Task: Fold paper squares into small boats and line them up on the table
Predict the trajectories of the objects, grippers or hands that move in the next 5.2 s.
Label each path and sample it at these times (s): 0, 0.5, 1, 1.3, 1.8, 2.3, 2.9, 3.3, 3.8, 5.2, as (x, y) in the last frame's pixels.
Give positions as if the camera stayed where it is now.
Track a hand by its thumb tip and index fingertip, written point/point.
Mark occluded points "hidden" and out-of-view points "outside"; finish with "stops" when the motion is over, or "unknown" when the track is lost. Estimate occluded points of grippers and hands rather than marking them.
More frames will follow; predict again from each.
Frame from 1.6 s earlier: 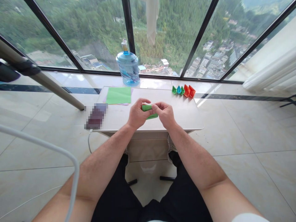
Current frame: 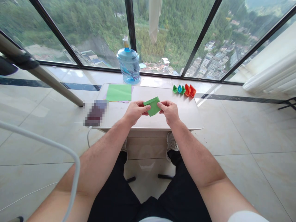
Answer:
left hand: (153, 106)/(149, 107) (151, 107)/(149, 103) (149, 105)/(145, 102) (151, 107)/(147, 105) (151, 107)/(147, 105) (149, 105)/(148, 104) (146, 106)/(149, 103) (147, 103)/(148, 102) (145, 105)/(145, 104) (149, 101)/(150, 103)
right hand: (157, 103)/(159, 105) (156, 106)/(158, 105) (156, 105)/(160, 105) (158, 103)/(161, 105) (156, 107)/(157, 108) (157, 108)/(155, 108) (161, 109)/(154, 107) (161, 108)/(154, 103) (160, 108)/(156, 105) (158, 103)/(159, 107)

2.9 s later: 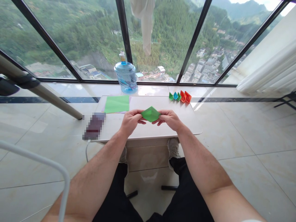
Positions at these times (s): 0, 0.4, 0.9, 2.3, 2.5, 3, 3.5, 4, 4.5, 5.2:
folded green paper: (151, 114) (151, 113) (150, 112) (149, 112) (150, 111) (154, 107) (153, 112) (153, 115) (152, 115) (152, 118)
left hand: (144, 116)/(147, 113) (144, 113)/(145, 112) (142, 115)/(142, 114) (145, 111)/(147, 113) (144, 110)/(147, 113) (152, 121)/(155, 115) (149, 113)/(145, 114) (148, 116)/(147, 116) (147, 115)/(147, 113) (150, 116)/(147, 111)
right hand: (158, 118)/(152, 116) (158, 117)/(152, 112) (158, 117)/(154, 115) (154, 112)/(156, 116) (157, 110)/(156, 114) (152, 111)/(152, 113) (153, 115)/(153, 117) (153, 116)/(154, 118) stops

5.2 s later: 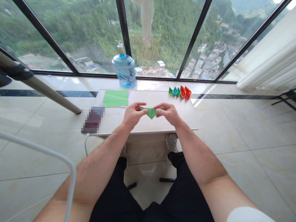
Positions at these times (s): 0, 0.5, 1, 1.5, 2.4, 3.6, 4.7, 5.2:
folded green paper: (151, 113) (152, 112) (152, 113) (151, 114) (151, 115) (149, 114) (150, 107) (150, 107)
left hand: (150, 111)/(147, 106) (150, 110)/(148, 107) (150, 109)/(148, 107) (149, 109)/(148, 108) (149, 111)/(147, 109) (149, 110)/(147, 111) (156, 113)/(148, 107) (155, 113)/(148, 107)
right hand: (155, 111)/(153, 109) (152, 109)/(153, 110) (153, 107)/(153, 112) (152, 109)/(153, 114) (151, 110)/(153, 114) (151, 111)/(153, 112) stops

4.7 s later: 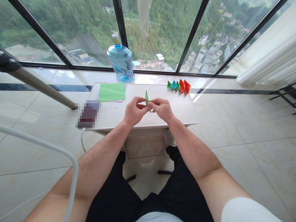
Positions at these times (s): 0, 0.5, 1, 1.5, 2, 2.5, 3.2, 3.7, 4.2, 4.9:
folded green paper: (147, 101) (148, 100) (148, 100) (148, 105) (147, 104) (147, 104) (150, 102) (148, 104) (150, 105) (149, 106)
left hand: (153, 108)/(145, 101) (153, 107)/(146, 101) (153, 108)/(147, 97) (148, 109)/(147, 101) (148, 106)/(148, 104) (147, 105)/(146, 101) (147, 105)/(148, 98) (149, 103)/(146, 98) (151, 102)/(149, 100) (148, 103)/(150, 98)
right hand: (146, 103)/(148, 104) (146, 104)/(149, 103) (146, 104)/(149, 104) (150, 105)/(149, 100) (150, 105)/(149, 103) (151, 104)/(150, 102) (152, 102)/(153, 102) (154, 104)/(149, 101) (153, 105)/(148, 101) (148, 101)/(148, 100)

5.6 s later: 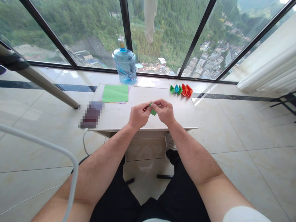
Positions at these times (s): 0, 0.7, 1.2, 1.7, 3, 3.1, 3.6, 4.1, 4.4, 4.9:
folded green paper: (153, 110) (149, 105) (150, 108) (149, 107) (151, 105) (152, 106) (150, 105) (150, 105) (151, 105) (150, 102)
left hand: (153, 106)/(154, 103) (153, 110)/(150, 109) (151, 106)/(147, 106) (149, 104)/(146, 103) (150, 109)/(150, 103) (151, 109)/(149, 105) (150, 106)/(146, 104) stops
right hand: (151, 104)/(152, 105) (150, 108)/(153, 109) (149, 110)/(155, 112) (151, 108)/(153, 109) (152, 108)/(155, 107) (151, 109)/(153, 108) (153, 106)/(151, 105) (156, 108)/(153, 106) (154, 108)/(154, 107) (151, 103)/(153, 107)

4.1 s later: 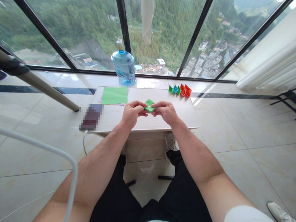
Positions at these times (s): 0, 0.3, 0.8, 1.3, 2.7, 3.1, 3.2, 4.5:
right hand: (155, 109)/(152, 107) (153, 109)/(153, 108) (150, 104)/(152, 108) (152, 106)/(153, 106) (156, 109)/(154, 108) (153, 107)/(153, 109) (152, 107)/(152, 109) (149, 109)/(150, 112)

